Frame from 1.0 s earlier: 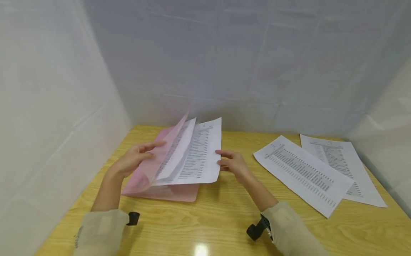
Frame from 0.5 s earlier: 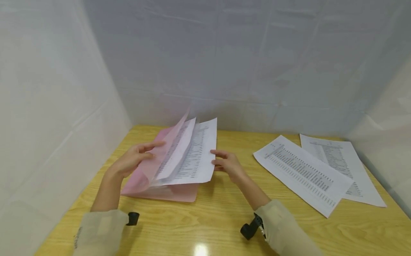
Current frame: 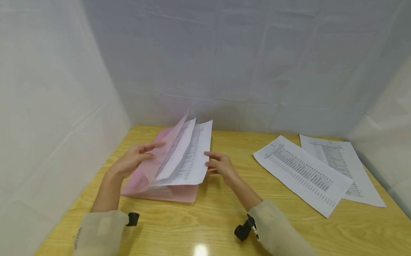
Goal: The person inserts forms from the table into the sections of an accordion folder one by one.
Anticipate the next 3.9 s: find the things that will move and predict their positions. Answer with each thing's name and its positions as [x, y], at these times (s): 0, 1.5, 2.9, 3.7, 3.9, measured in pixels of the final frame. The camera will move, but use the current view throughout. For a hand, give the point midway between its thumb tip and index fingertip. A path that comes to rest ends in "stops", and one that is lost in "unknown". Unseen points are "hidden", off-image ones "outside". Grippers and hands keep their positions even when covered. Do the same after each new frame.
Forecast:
printed white form: [185, 156] [180, 155] [176, 157] hidden hidden
right hand: [200, 157] [192, 155] [181, 158] [201, 151] [210, 149]

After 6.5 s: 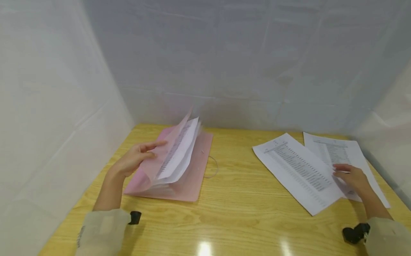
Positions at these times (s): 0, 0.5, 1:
printed white form: [299, 170] [291, 169] [288, 170]
right hand: [324, 168] [314, 172] [307, 169]

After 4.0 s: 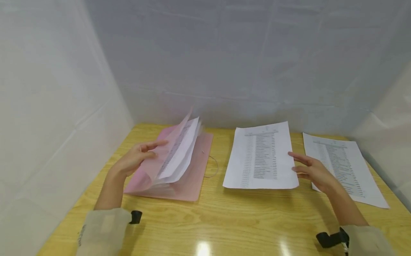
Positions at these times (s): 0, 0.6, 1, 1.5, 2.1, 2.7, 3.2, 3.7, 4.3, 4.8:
printed white form: [261, 157] [252, 156] [248, 154] [239, 154] [233, 156] [227, 159] [222, 157] [218, 155] [213, 154] [208, 155]
right hand: [283, 159] [273, 158] [269, 156] [261, 156] [255, 158] [249, 158] [244, 156] [240, 152] [234, 154] [229, 156]

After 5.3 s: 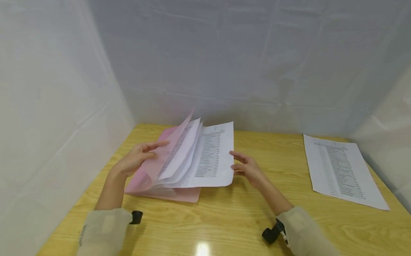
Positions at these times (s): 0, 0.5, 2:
printed white form: [204, 156] [198, 157] [189, 158]
right hand: [225, 158] [219, 157] [203, 158]

